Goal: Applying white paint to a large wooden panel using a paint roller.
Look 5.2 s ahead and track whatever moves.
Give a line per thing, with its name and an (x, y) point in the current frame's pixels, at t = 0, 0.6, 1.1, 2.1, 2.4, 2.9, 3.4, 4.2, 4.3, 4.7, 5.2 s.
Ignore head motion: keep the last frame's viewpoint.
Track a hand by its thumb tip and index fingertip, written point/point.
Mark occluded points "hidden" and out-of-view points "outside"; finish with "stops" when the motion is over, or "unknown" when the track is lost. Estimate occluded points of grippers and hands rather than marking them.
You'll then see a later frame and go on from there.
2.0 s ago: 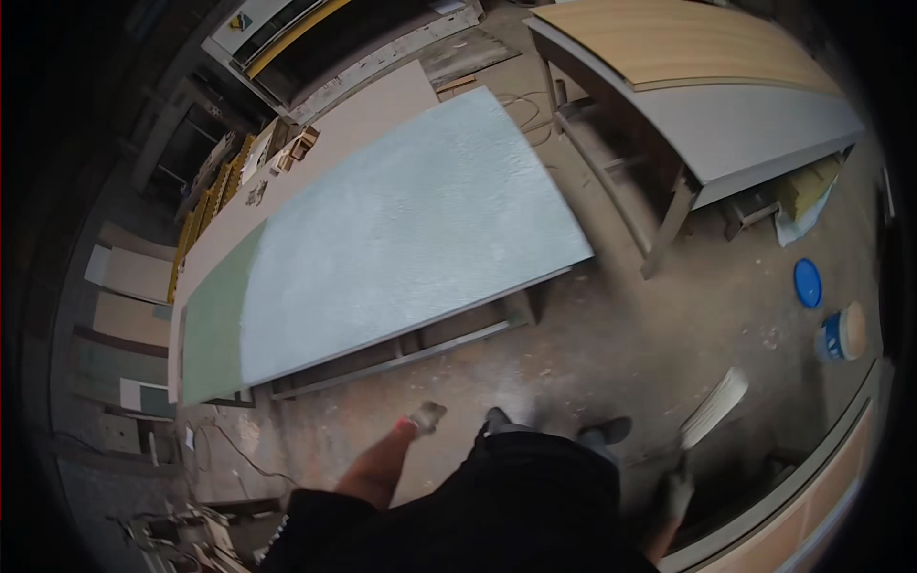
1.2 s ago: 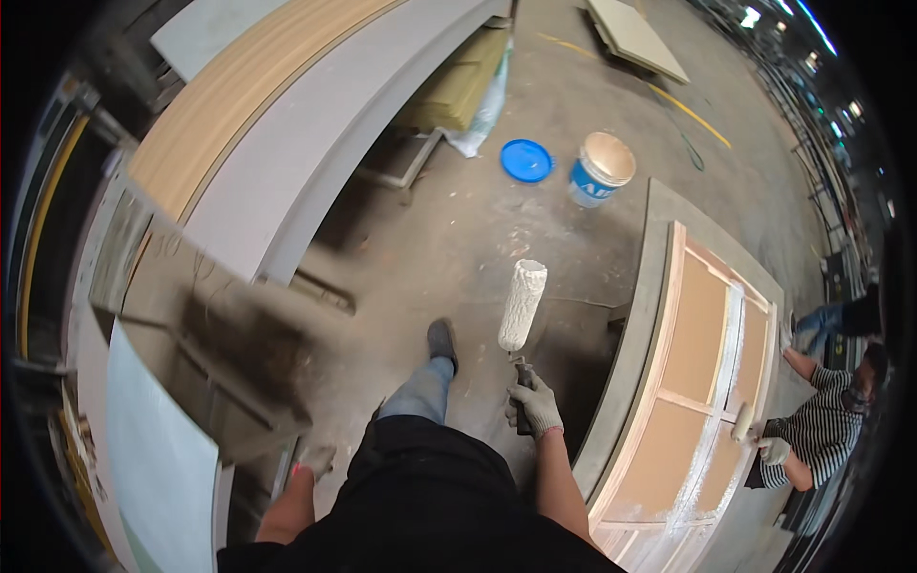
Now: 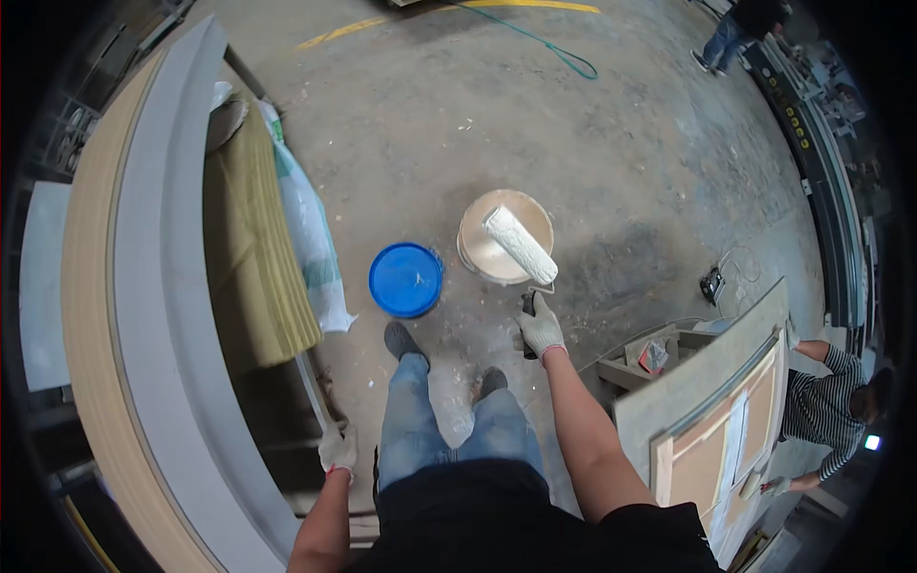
paint roller with black handle: (524, 251) (515, 239) (506, 244) (515, 228) (504, 239) (516, 231) (513, 238) (571, 217) (573, 209) (573, 185) (577, 178)
left hand: (351, 427)/(342, 426) (421, 377)/(416, 365) (432, 380)/(429, 367) (431, 377)/(427, 367) (424, 381)/(420, 370) (431, 379)/(428, 369) (351, 405)/(347, 406) (298, 454)/(302, 458) (297, 454)/(300, 459) (296, 450)/(297, 454) (298, 438)/(302, 440)
right hand: (521, 311)/(532, 296) (516, 271)/(519, 266) (519, 276)/(518, 264) (519, 267)/(520, 259) (521, 277)/(521, 267) (519, 271)/(520, 261) (528, 305)/(531, 294) (542, 329)/(558, 298) (543, 327)/(560, 294) (539, 323)/(564, 284) (574, 318)/(603, 278)

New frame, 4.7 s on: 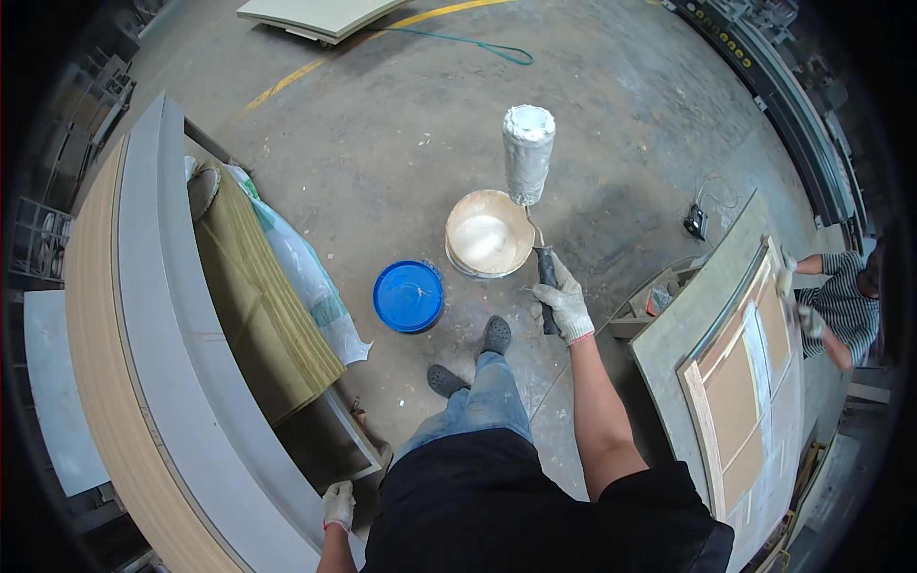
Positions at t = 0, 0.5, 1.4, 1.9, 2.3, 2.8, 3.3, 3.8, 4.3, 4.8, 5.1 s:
paint roller with black handle: (527, 163) (528, 156) (523, 143) (736, 126) hidden hidden hidden hidden outside stops
left hand: (348, 481)/(350, 485) (347, 469)/(351, 470) (350, 469)/(354, 471) (344, 417)/(342, 414) (442, 402)/(434, 384) (615, 468)/(605, 458) (673, 558)/(670, 549) outside outside outside outside
right hand: (535, 290)/(546, 251) (563, 275)/(576, 231) (522, 276)/(535, 237) (656, 338)/(663, 276) (750, 556)/(775, 524) outside outside outside stops

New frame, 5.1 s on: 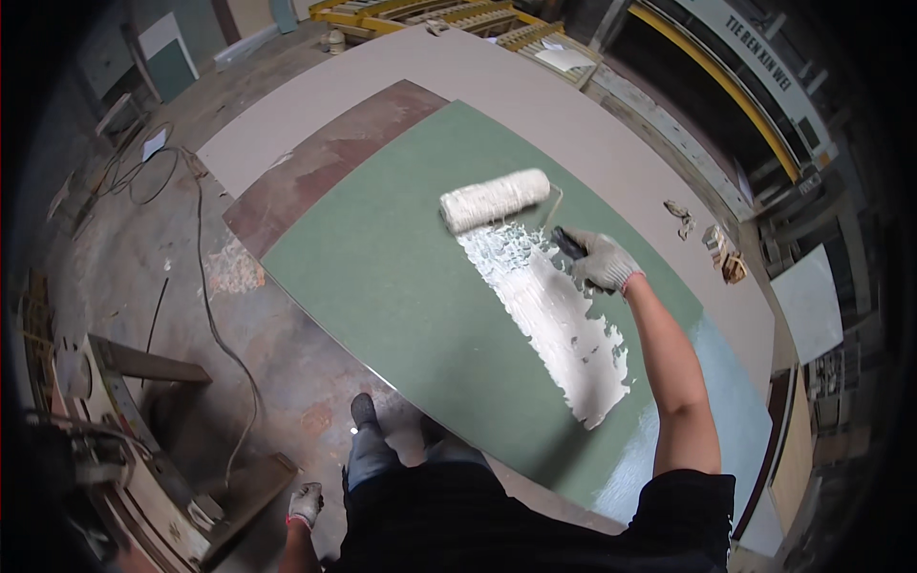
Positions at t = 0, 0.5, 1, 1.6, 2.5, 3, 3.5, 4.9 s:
paint roller with black handle: (497, 201) (434, 202) (384, 241) (472, 140) (423, 166) (453, 125) (412, 187) (467, 113)
left hand: (318, 483)/(320, 488) (260, 415)/(263, 421) (209, 251)/(208, 243) (276, 195)/(277, 175) (274, 200)/(285, 177) (278, 193)/(287, 172) (273, 200)/(282, 176) (278, 203)/(290, 179)
right hand: (576, 277)/(561, 242) (435, 315)/(462, 278) (346, 354)/(383, 326) (448, 194)/(470, 189) (390, 235)/(414, 227) (433, 179)/(450, 172) (368, 258)/(394, 245) (457, 162)/(470, 162)

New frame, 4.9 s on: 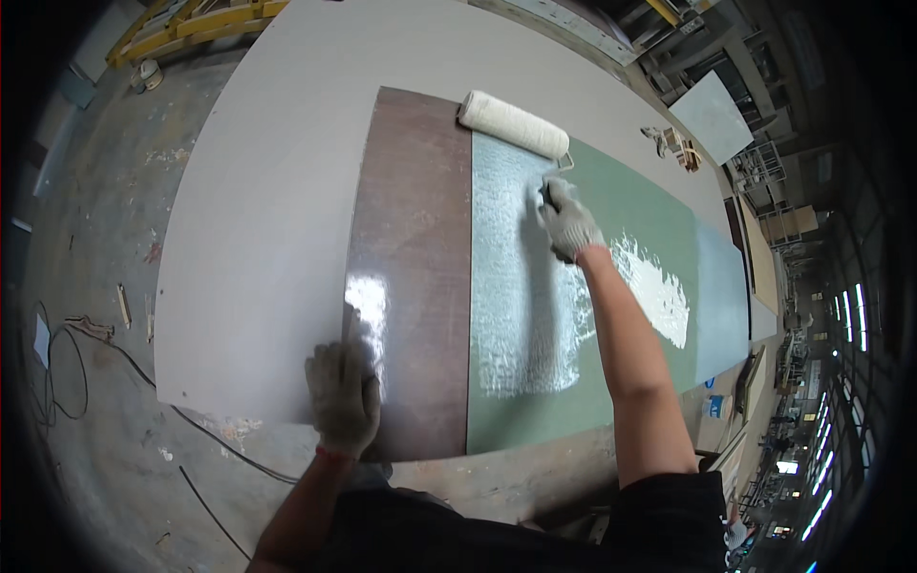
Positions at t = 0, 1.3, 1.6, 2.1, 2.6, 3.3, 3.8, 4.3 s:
paint roller with black handle: (516, 127) (519, 383) (518, 345) (510, 423) (519, 319) (514, 269) (510, 435) (519, 153)
left hand: (373, 380)/(357, 342) (359, 374)/(344, 342) (362, 371)/(347, 340) (358, 358)/(344, 329) (364, 359)/(352, 329) (359, 363)/(346, 332) (357, 359)/(350, 334) (362, 385)/(355, 352)
right hand: (547, 205)/(550, 195) (550, 492)/(564, 459) (547, 451)/(561, 420) (535, 522)/(550, 495) (542, 433)/(557, 401) (538, 375)/(546, 343) (527, 530)/(541, 505) (541, 242)/(549, 220)

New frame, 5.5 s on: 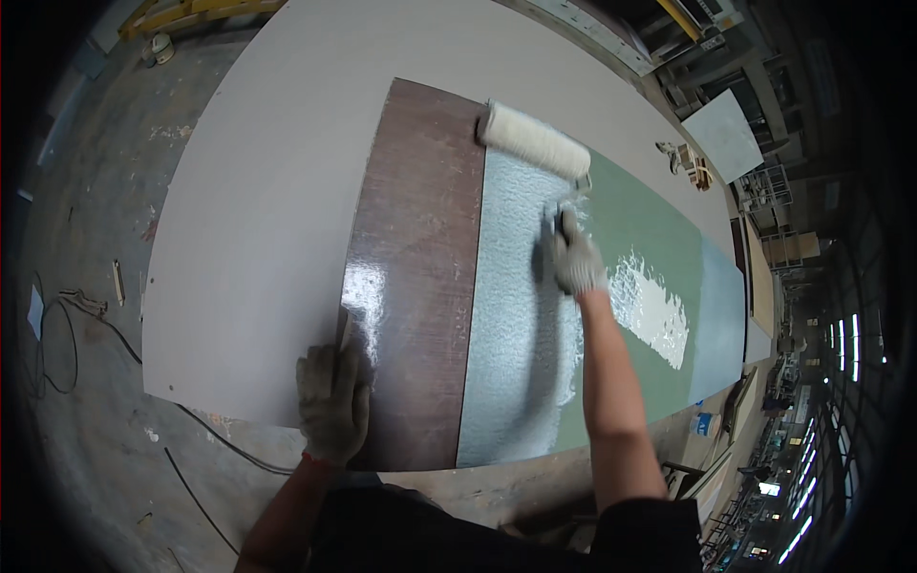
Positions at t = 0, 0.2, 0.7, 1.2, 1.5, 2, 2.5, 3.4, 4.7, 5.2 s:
paint roller with black handle: (536, 142) (538, 116) (518, 413) (547, 198) (522, 278) (511, 409) (515, 392) (559, 304) (599, 390) (662, 403)
left hand: (363, 388)/(351, 350) (364, 384)/(354, 349) (349, 367)/(346, 338) (355, 375)/(350, 343) (351, 369)/(345, 338) (355, 364)/(345, 333) (350, 368)/(343, 338) (339, 375)/(335, 344) (527, 469)/(519, 460) (611, 465)/(604, 461)
right hand: (554, 235)/(563, 213) (555, 192)/(560, 179) (536, 515)/(551, 486) (556, 297)/(563, 273) (533, 392)/(546, 359) (525, 508)/(542, 482) (528, 496)/(545, 470) (593, 408)/(601, 379) (621, 457)/(628, 427) (630, 488)/(631, 453)

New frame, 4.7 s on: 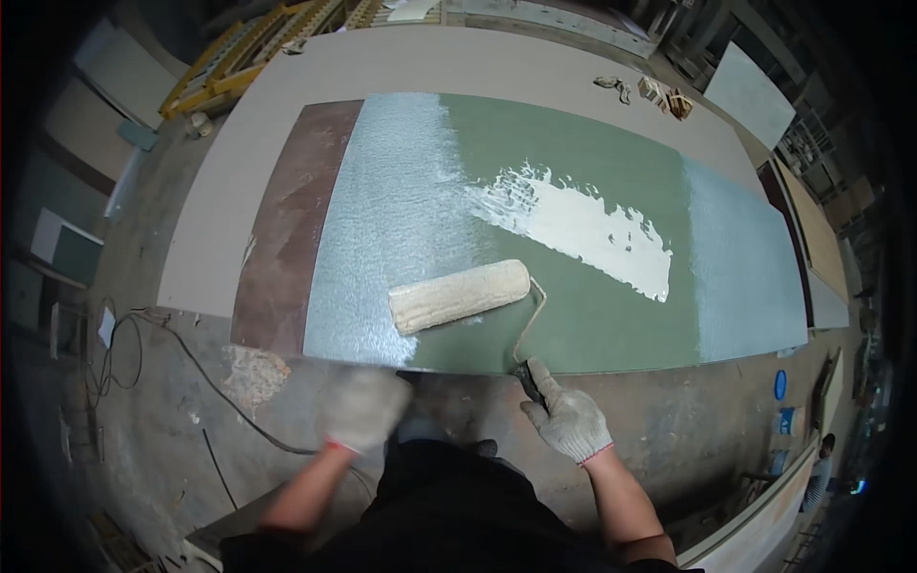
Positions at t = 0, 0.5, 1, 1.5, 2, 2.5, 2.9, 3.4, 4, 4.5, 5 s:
paint roller with black handle: (460, 297) (452, 261) (454, 213) (464, 183) (497, 204) (507, 134) (514, 300) (521, 124) (569, 272) (564, 204) (559, 154)
left hand: (390, 393)/(387, 384) (458, 384)/(461, 385) (423, 269)/(397, 274) (440, 244)/(412, 244) (464, 253)/(429, 258) (480, 176)/(459, 178) (497, 384)/(466, 382) (501, 170)/(485, 171) (560, 349)/(529, 353) (557, 258)/(528, 257) (556, 204)/(535, 205)
right hand: (529, 403)/(537, 359) (508, 437)/(510, 382) (597, 455)/(603, 439) (596, 465)/(601, 453) (612, 481)/(611, 472) (629, 455)/(631, 446) (629, 475)/(635, 473) (630, 443)/(632, 437) (659, 436)/(657, 428) stops

